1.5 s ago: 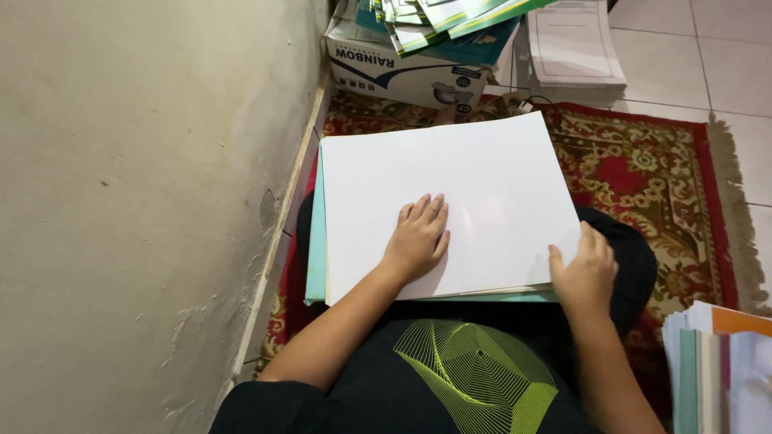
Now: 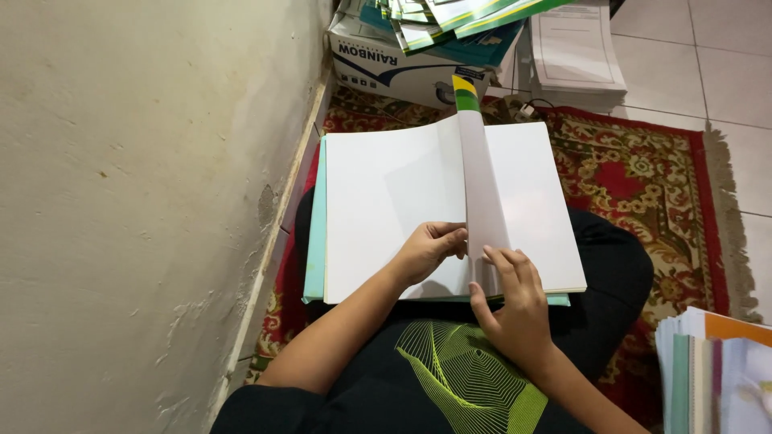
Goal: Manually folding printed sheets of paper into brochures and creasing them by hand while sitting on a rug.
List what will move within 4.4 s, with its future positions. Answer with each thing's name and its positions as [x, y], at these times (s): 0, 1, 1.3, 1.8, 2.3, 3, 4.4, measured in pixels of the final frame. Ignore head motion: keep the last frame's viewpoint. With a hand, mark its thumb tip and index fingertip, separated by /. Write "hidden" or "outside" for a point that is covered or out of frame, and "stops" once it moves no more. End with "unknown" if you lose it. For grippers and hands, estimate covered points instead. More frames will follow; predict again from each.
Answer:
green and yellow printed brochure sheet: [458, 207] [391, 217] [416, 222] [428, 219] [429, 218] [432, 223] [438, 219]
left hand: [465, 235]/[476, 230] [354, 243]/[347, 241] [366, 248]/[355, 244] [472, 198]/[473, 174] [462, 193]/[464, 167] [459, 182]/[450, 152] [462, 151]/[451, 132]
right hand: [475, 284]/[485, 249] [461, 273]/[467, 248] [464, 267]/[459, 266] [487, 263]/[506, 269] [464, 205]/[475, 177] [456, 157]/[461, 129] [452, 189]/[458, 155]

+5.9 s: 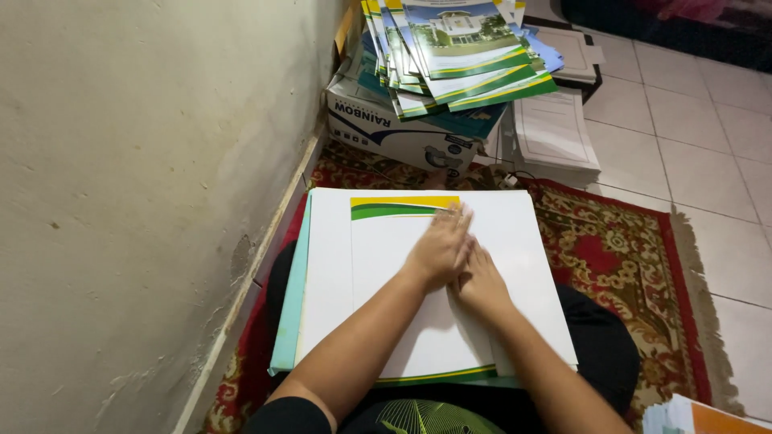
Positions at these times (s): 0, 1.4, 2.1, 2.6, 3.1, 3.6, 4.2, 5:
green and yellow printed brochure sheet: [415, 287] [420, 287] [420, 287] [419, 284] [424, 277] [579, 183] [519, 232] [522, 175]
left hand: [474, 242]/[474, 213] [464, 215]/[458, 189] [460, 208]/[449, 180] [458, 205]/[450, 179] [469, 206]/[487, 194] [571, 299]/[544, 264] [514, 279]/[521, 275] [438, 258]/[453, 255]
right hand: [446, 272]/[458, 242] [449, 275]/[461, 243] [449, 265]/[461, 236] [467, 365]/[481, 324] [481, 332]/[469, 333] [560, 311]/[558, 303] [546, 341]/[539, 315] [525, 265]/[548, 240]

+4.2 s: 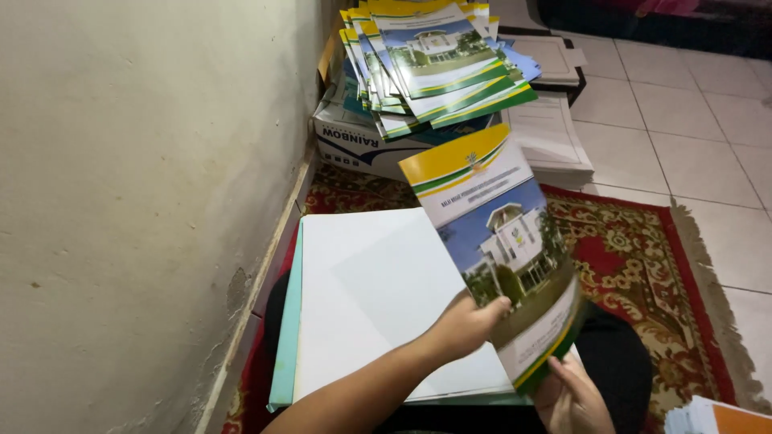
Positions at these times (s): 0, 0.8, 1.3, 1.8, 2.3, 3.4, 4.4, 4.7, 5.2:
green and yellow printed brochure sheet: [501, 253] [501, 193] [433, 57] stops
green and yellow printed brochure sheet: [416, 306] [416, 306] [416, 306] [416, 306] [433, 299] [399, 292] [417, 304] [420, 303] [410, 301]
left hand: [508, 296]/[516, 291] [432, 279]/[446, 274] [440, 275]/[450, 270] [484, 294]/[519, 294] [462, 304]/[461, 281] [378, 295]/[381, 264] [464, 261]/[468, 240] [501, 299]/[509, 287] [446, 237]/[455, 219]
right hand: [551, 356]/[542, 328] [520, 278]/[542, 250] [482, 203]/[479, 191] [507, 320]/[520, 283] [548, 333]/[571, 312] [485, 319]/[459, 312] [472, 341]/[479, 302] [442, 281]/[457, 236] [452, 323]/[460, 285]

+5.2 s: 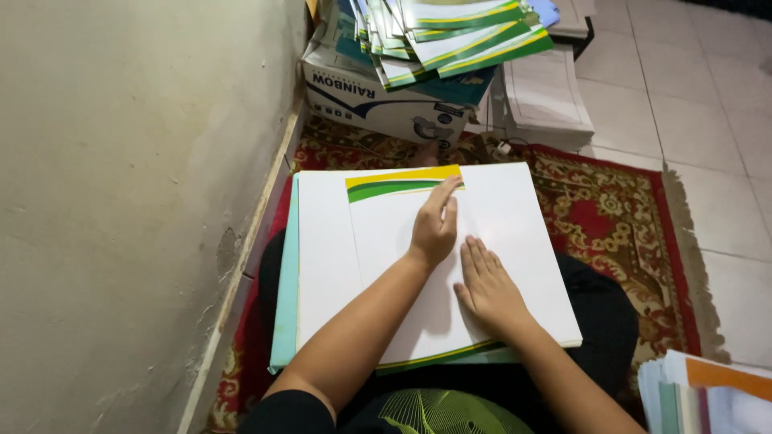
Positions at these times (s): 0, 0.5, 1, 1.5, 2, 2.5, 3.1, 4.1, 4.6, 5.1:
left hand: [453, 199]/[464, 180] [426, 196]/[416, 168] [424, 198]/[414, 170] [423, 193]/[419, 172] [471, 225]/[472, 212] [469, 214]/[476, 193] [440, 188]/[435, 172] [430, 181]/[427, 173] [427, 182]/[423, 175] [476, 222]/[472, 225]
right hand: [453, 286]/[461, 248] [448, 233]/[458, 204] [443, 207]/[456, 180] [446, 245]/[454, 213] [428, 222]/[435, 189] [441, 215]/[443, 190] [471, 316]/[480, 277] [464, 310]/[473, 270] [429, 193]/[431, 165] [472, 293]/[487, 258]

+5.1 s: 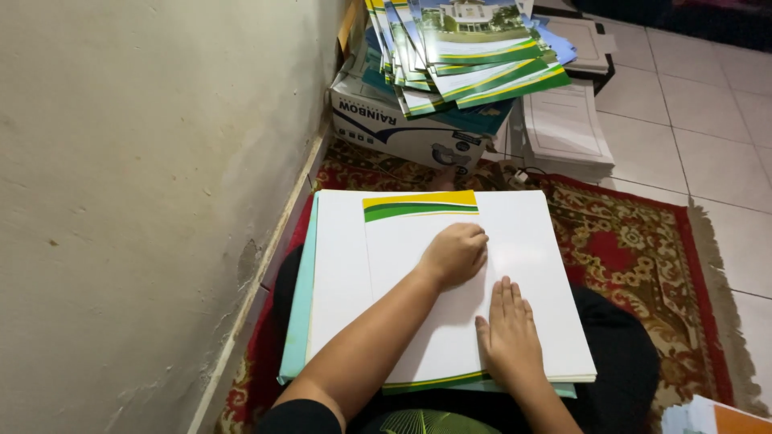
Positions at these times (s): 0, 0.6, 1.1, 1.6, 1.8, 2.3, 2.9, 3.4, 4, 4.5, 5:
green and yellow printed brochure sheet: [434, 287] [443, 290] [438, 285] [439, 283] [442, 287] [443, 287] [568, 182] [516, 270] [514, 273] [521, 180] [476, 28]
left hand: [486, 246]/[482, 249] [457, 211]/[456, 179] [454, 231]/[444, 205] [447, 230]/[445, 197] [488, 244]/[487, 216] [489, 226]/[478, 196] [567, 276]/[542, 218] [475, 274]/[471, 251] [452, 275]/[428, 235] [436, 252]/[439, 239] [445, 267]/[456, 260]
right hand: [480, 318]/[497, 283] [479, 321]/[499, 285] [461, 259]/[469, 225] [467, 274]/[476, 243] [479, 335]/[492, 296] [503, 331]/[522, 302] [563, 295]/[569, 315] [550, 335]/[531, 383] [533, 341]/[538, 344] [510, 290]/[518, 264] [493, 195]/[490, 183]

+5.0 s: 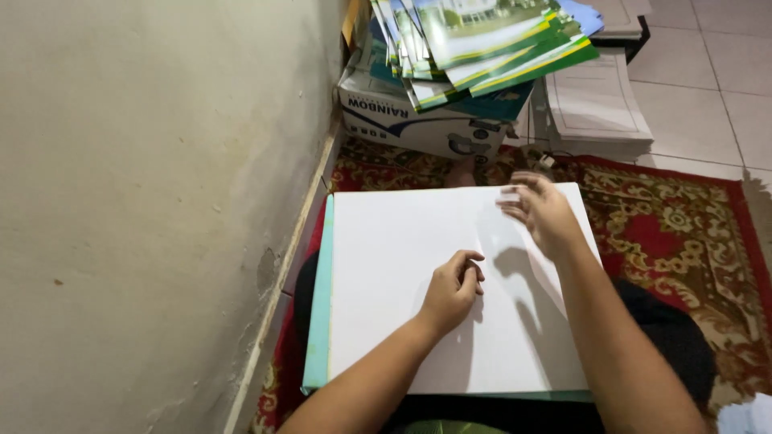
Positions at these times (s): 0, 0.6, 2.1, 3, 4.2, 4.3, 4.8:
green and yellow printed brochure sheet: [464, 285] [464, 285] [478, 292] [448, 276] [454, 289] stops
left hand: [471, 269]/[482, 262] [525, 304]/[559, 291] [484, 298]/[495, 287] [415, 266]/[415, 273] [489, 252]/[496, 232] [502, 249]/[508, 227] [505, 243]/[507, 215]
right hand: [519, 189]/[516, 176] [556, 325]/[573, 275] [520, 374]/[489, 342] [561, 321]/[531, 309] [522, 290]/[529, 259] [524, 295]/[524, 267] [492, 295]/[503, 263]

